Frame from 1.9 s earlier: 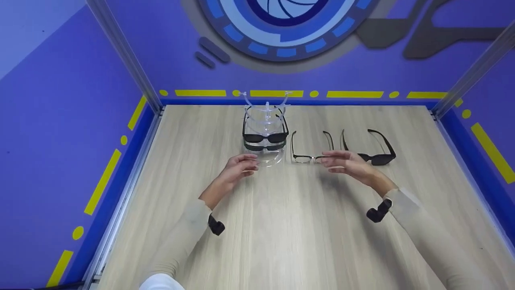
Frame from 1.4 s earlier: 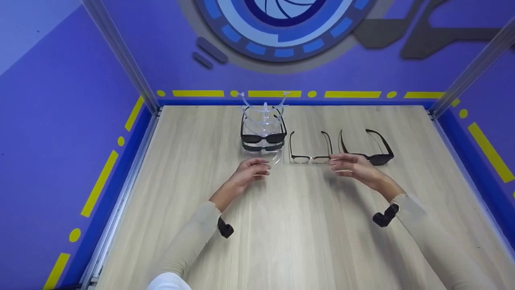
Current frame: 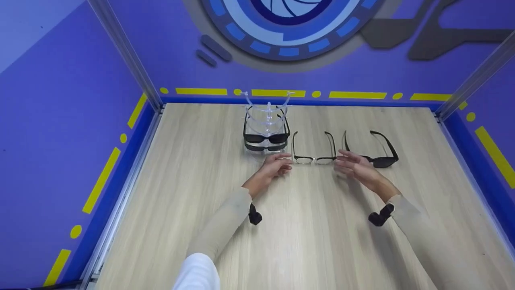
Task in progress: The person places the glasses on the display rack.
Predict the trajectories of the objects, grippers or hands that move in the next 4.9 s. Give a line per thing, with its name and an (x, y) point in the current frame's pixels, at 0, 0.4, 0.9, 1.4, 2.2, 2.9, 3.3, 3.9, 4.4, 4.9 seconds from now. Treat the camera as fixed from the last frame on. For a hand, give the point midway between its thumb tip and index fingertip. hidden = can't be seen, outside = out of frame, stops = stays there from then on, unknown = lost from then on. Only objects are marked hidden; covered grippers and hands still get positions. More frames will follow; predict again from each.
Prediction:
thin-framed clear eyeglasses: (314, 159) (314, 159) (314, 160) (316, 166) (318, 179) (321, 186) (322, 188) (323, 187) (325, 186) (328, 183)
left hand: (294, 163) (296, 159) (298, 158) (299, 163) (300, 174) (304, 177) (303, 178) (302, 175) (302, 172) (304, 169)
right hand: (342, 159) (339, 158) (337, 159) (339, 163) (339, 174) (343, 179) (342, 181) (347, 177) (350, 175) (354, 171)

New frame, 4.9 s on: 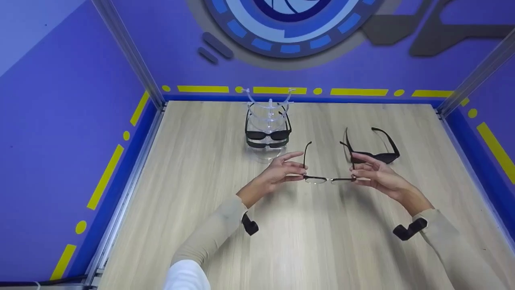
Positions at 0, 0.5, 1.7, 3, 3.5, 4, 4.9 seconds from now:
thin-framed clear eyeglasses: (329, 179) (329, 178) (321, 173) (307, 169) (294, 167) (285, 162) (277, 147)
left hand: (306, 165) (306, 163) (297, 158) (280, 156) (269, 154) (259, 149) (252, 137)
right hand: (355, 167) (356, 166) (349, 162) (333, 155) (322, 152) (313, 147) (306, 134)

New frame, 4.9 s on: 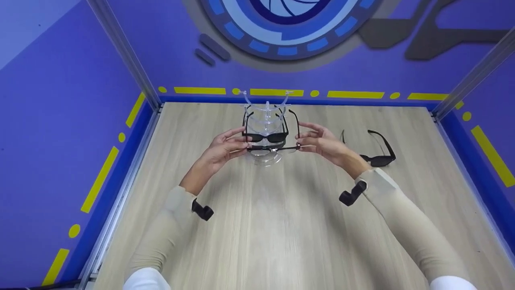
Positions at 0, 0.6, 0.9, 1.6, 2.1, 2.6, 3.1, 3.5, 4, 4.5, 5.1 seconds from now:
thin-framed clear eyeglasses: (274, 149) (270, 143) (269, 138) (267, 128) stops
left hand: (249, 139) (247, 134) (247, 130) (246, 121) (244, 118) (244, 119) (245, 120) (245, 121) (238, 126) (237, 143) (245, 158)
right hand: (303, 136) (299, 130) (298, 127) (295, 118) (293, 115) (291, 118) (291, 120) (293, 121) (303, 123) (311, 134) (330, 143)

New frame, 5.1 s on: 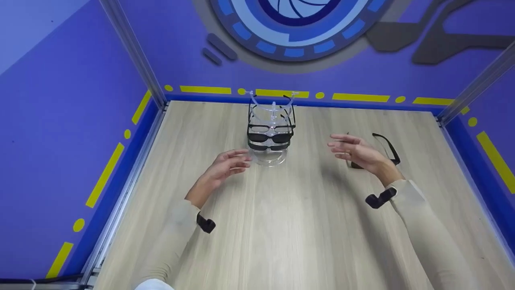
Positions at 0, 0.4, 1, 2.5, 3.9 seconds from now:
left hand: (250, 158) (261, 166) (283, 172) (322, 169) (356, 162)
right hand: (335, 145) (350, 152) (381, 157) (422, 176) (406, 158)

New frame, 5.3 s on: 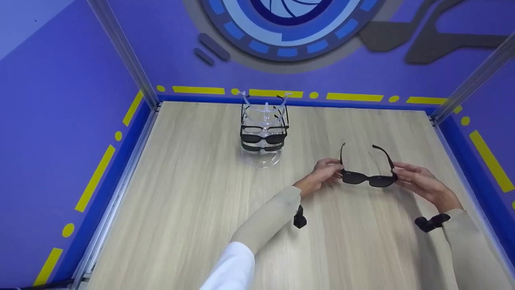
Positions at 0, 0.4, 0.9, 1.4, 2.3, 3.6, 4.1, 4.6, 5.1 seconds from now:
thick-framed black sunglasses: (369, 178) (367, 181) (364, 185) (361, 189) (356, 189) (345, 187) (338, 188) (332, 188) (326, 187)
left hand: (345, 168) (344, 173) (342, 175) (340, 177) (337, 177) (323, 174) (317, 175) (310, 176) (302, 175)
right hand: (396, 171) (395, 175) (391, 178) (389, 181) (385, 181) (372, 178) (366, 177) (359, 177) (354, 174)

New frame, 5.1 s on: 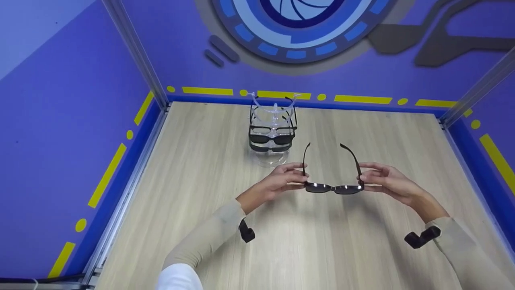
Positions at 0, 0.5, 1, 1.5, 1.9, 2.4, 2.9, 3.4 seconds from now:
thick-framed black sunglasses: (333, 188) (335, 180) (334, 168) (329, 160) (324, 151) (315, 141) (303, 134) (291, 125)
left hand: (309, 175) (310, 167) (306, 154) (301, 144) (296, 135) (287, 126) (274, 118) (262, 110)
right hand: (361, 175) (365, 167) (365, 156) (362, 148) (358, 139) (347, 129) (334, 121) (325, 114)

